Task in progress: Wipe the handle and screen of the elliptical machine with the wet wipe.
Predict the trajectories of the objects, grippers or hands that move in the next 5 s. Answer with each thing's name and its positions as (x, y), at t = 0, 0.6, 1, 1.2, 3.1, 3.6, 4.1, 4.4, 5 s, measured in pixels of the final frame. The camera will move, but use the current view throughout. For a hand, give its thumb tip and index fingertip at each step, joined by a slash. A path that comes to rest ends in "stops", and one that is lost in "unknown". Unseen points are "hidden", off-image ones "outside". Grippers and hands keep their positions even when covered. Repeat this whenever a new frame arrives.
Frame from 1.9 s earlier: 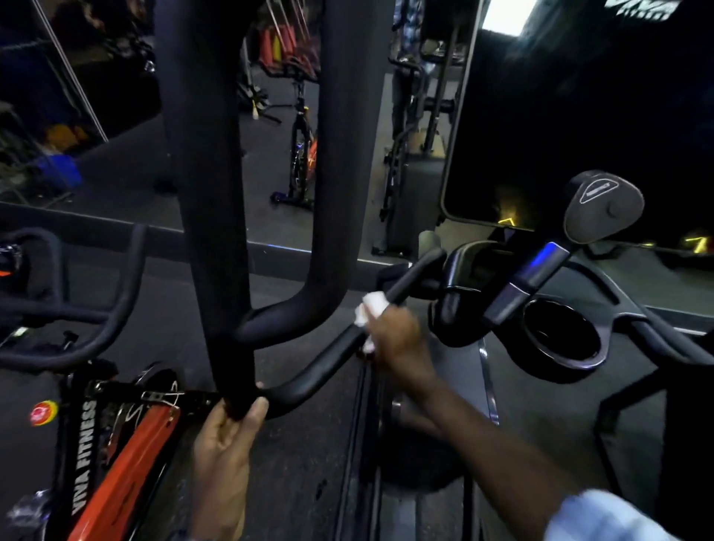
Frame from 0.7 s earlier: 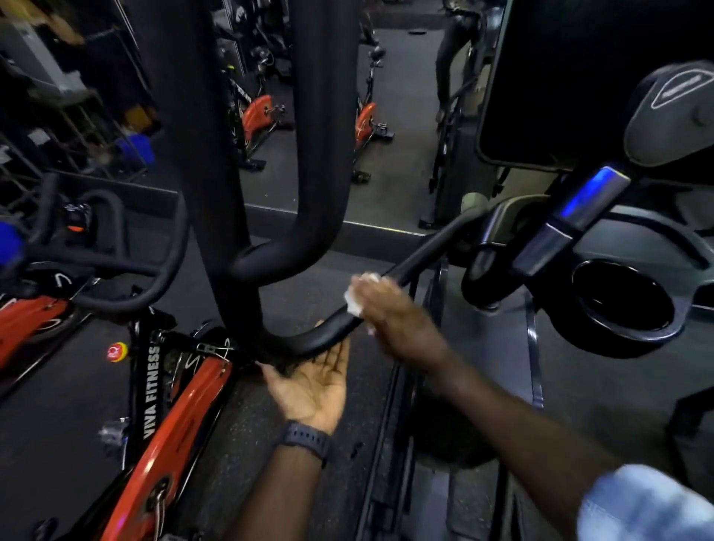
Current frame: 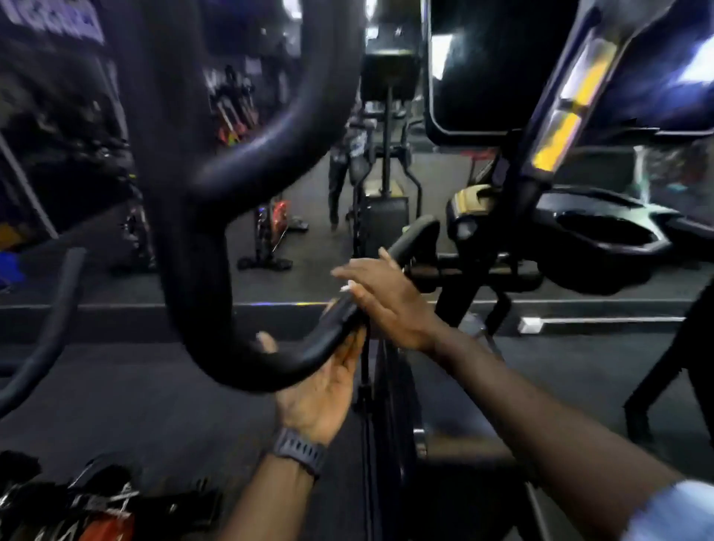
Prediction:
white wet wipe: (346, 288) (322, 318) (356, 301) (365, 263) (360, 306) (283, 300) (165, 290) (194, 279) (130, 269)
left hand: (278, 322)/(336, 308) (194, 320)/(305, 329) (208, 304)/(308, 326) (291, 292)/(333, 303) (123, 341)/(284, 352) unknown
right hand: (347, 284)/(337, 277) (309, 352)/(327, 292) (341, 333)/(356, 276) (354, 269)/(367, 243) (395, 282)/(350, 272) unknown

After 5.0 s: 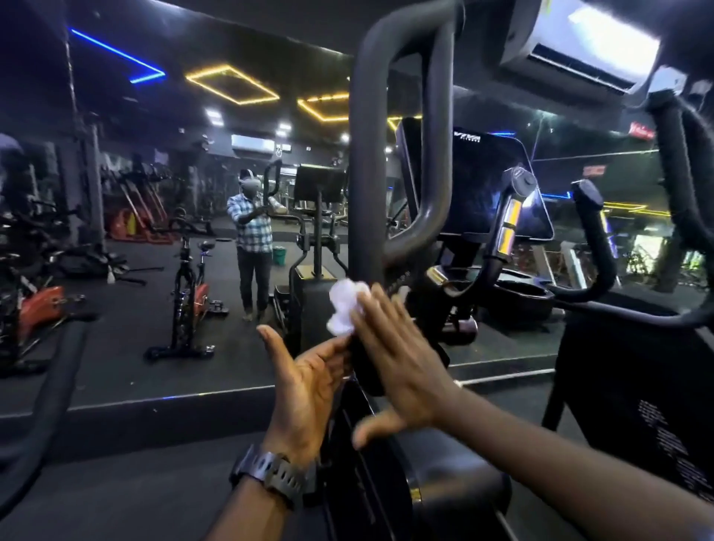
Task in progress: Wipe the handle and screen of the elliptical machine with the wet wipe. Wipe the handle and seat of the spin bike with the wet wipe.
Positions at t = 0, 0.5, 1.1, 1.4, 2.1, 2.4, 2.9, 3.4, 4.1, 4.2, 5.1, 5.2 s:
white wet wipe: (346, 305) (400, 284) (378, 289) (375, 320) (320, 270) (332, 240) (127, 306) outside (39, 391) (46, 355) (51, 333) (45, 341)
left hand: (272, 331)/(373, 329) (284, 306)/(370, 305) (294, 306)/(370, 301) (279, 291)/(374, 294) (254, 278)/(364, 281) (242, 278)/(354, 285) (26, 289)/(140, 294) outside outside/(34, 357) (3, 320)/(47, 339) outside/(73, 327) (1, 308)/(69, 329)
right hand: (340, 429)/(349, 298) (390, 313)/(407, 272) (400, 295)/(397, 275) (386, 330)/(388, 308) (329, 277)/(327, 282) (353, 254)/(346, 240) (124, 326)/(119, 300) outside (44, 392)/(44, 391) (54, 346)/(58, 348) (67, 327)/(64, 321) (55, 342)/(50, 340)

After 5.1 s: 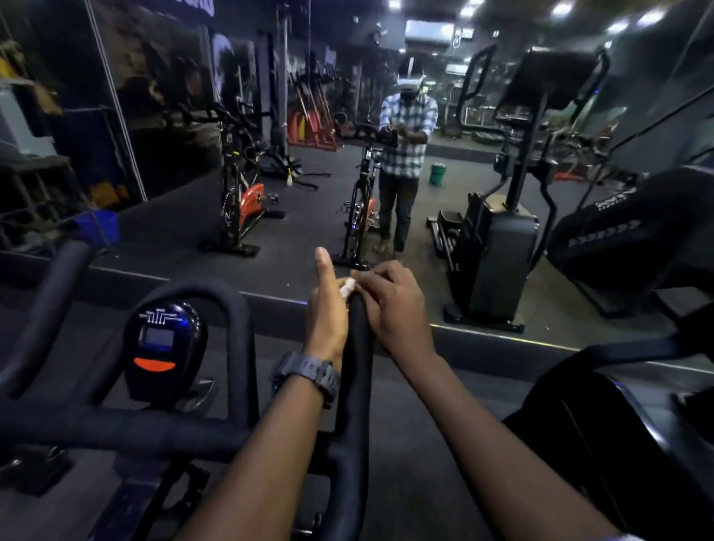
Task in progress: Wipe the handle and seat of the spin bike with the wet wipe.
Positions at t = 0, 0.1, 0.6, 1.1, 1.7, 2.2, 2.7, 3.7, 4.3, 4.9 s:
white wet wipe: (348, 288) (344, 299) (361, 292) (370, 291) (380, 291) hidden hidden (382, 396) (345, 445) (329, 414)
left hand: (321, 244)/(371, 285) (314, 254)/(370, 289) (313, 262)/(368, 284) (313, 263)/(362, 285) (326, 261)/(370, 280) (319, 258)/(364, 285) (326, 258)/(360, 284) (368, 297)/(368, 317) (327, 414)/(337, 409) (314, 389)/(327, 393)
right hand: (365, 283)/(359, 273) (355, 302)/(349, 297) (372, 299)/(363, 291) (339, 385)/(338, 388) (380, 296)/(375, 290) (361, 347)/(346, 347) (361, 360)/(351, 359) (375, 388)/(368, 370) (360, 462)/(347, 440) (346, 422)/(332, 417)

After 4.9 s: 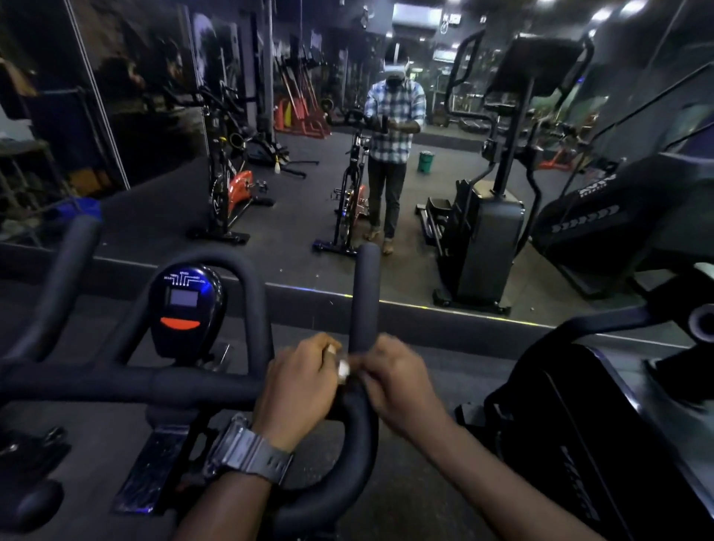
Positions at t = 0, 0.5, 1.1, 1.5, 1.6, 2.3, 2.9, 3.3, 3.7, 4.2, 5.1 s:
white wet wipe: (343, 367) (335, 350) (339, 369) (342, 384) (339, 438) (298, 489) (266, 533) (289, 501) (337, 478) (348, 409) (325, 462)
left hand: (327, 346)/(338, 350) (321, 346)/(332, 334) (333, 342)/(334, 354) (318, 335)/(329, 343) (329, 356)/(340, 360) (282, 430)/(302, 423) (141, 507)/(209, 469) (169, 496)/(234, 463) (275, 450)/(309, 403) (273, 458)/(321, 416) (266, 455)/(317, 425)
right hand: (358, 373)/(344, 370) (352, 346)/(345, 335) (355, 362)/(344, 353) (364, 402)/(348, 394) (366, 456)/(346, 447) (312, 517)/(291, 506) (287, 535)/(273, 522) (297, 483)/(290, 474) (347, 465)/(336, 459) (364, 400)/(359, 389) (315, 532)/(325, 449)

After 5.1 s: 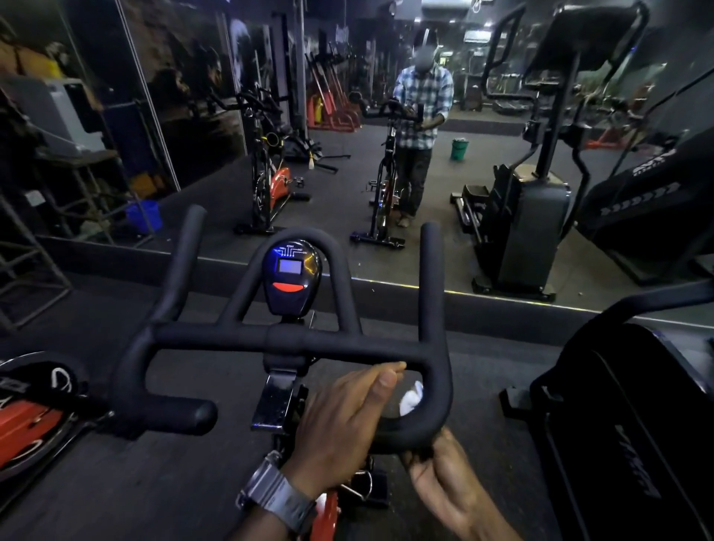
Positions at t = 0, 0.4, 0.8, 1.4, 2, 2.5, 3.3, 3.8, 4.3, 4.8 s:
white wet wipe: (412, 398) (409, 405) (398, 407) (374, 412) (371, 406) (415, 388) (399, 358) (346, 363) (344, 355) (343, 347)
left hand: (387, 371)/(409, 364) (323, 337)/(385, 349) (331, 343)/(390, 349) (338, 344)/(392, 354) (346, 345)/(394, 358) (398, 366)/(402, 358) (343, 321)/(346, 312) (311, 318)/(324, 310) (304, 317)/(316, 307) (305, 320)/(322, 314)
right hand: (415, 442)/(406, 393) (420, 430)/(413, 406) (321, 462)/(308, 438) (373, 464)/(353, 434) (369, 433)/(364, 419) (424, 382)/(410, 380) (403, 355)/(399, 358) (356, 355)/(355, 358) (314, 336)/(309, 336) (349, 341)/(349, 345)

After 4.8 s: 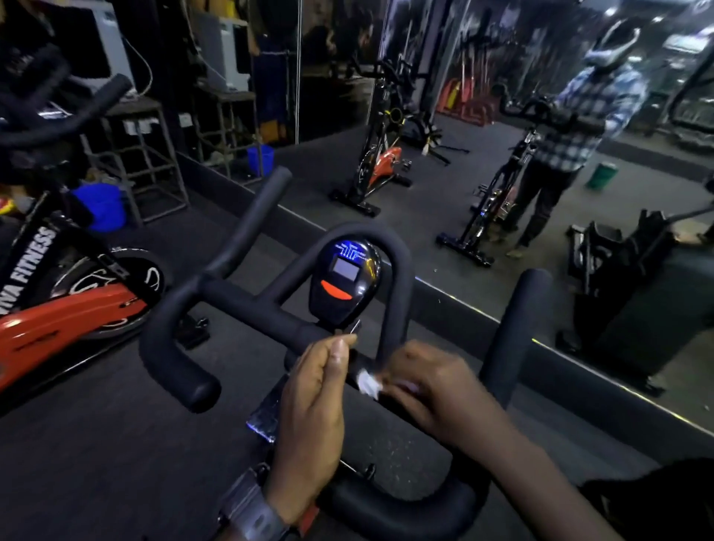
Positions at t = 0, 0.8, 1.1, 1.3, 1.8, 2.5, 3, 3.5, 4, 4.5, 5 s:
white wet wipe: (370, 384) (299, 350) (318, 391) (271, 394) (289, 388) (249, 301) (290, 245) (301, 242) (366, 227) (404, 225) (389, 287)
left hand: (334, 345)/(360, 338) (272, 316)/(295, 307) (234, 326)/(279, 316) (220, 322)/(280, 318) (219, 333)/(282, 322) (176, 261)/(230, 258) (196, 234)/(258, 251) (256, 190)/(305, 221) (323, 165)/(367, 225) (331, 183)/(372, 219) (330, 184)/(373, 213)
right hand: (379, 381)/(379, 383) (316, 354)/(309, 350) (324, 396)/(320, 396) (261, 403)/(254, 403) (305, 386)/(308, 390) (250, 339)/(252, 322) (298, 233)/(308, 232) (322, 225)/(320, 218) (376, 233)/(373, 226) (406, 233)/(406, 237) (392, 306)/(380, 290)

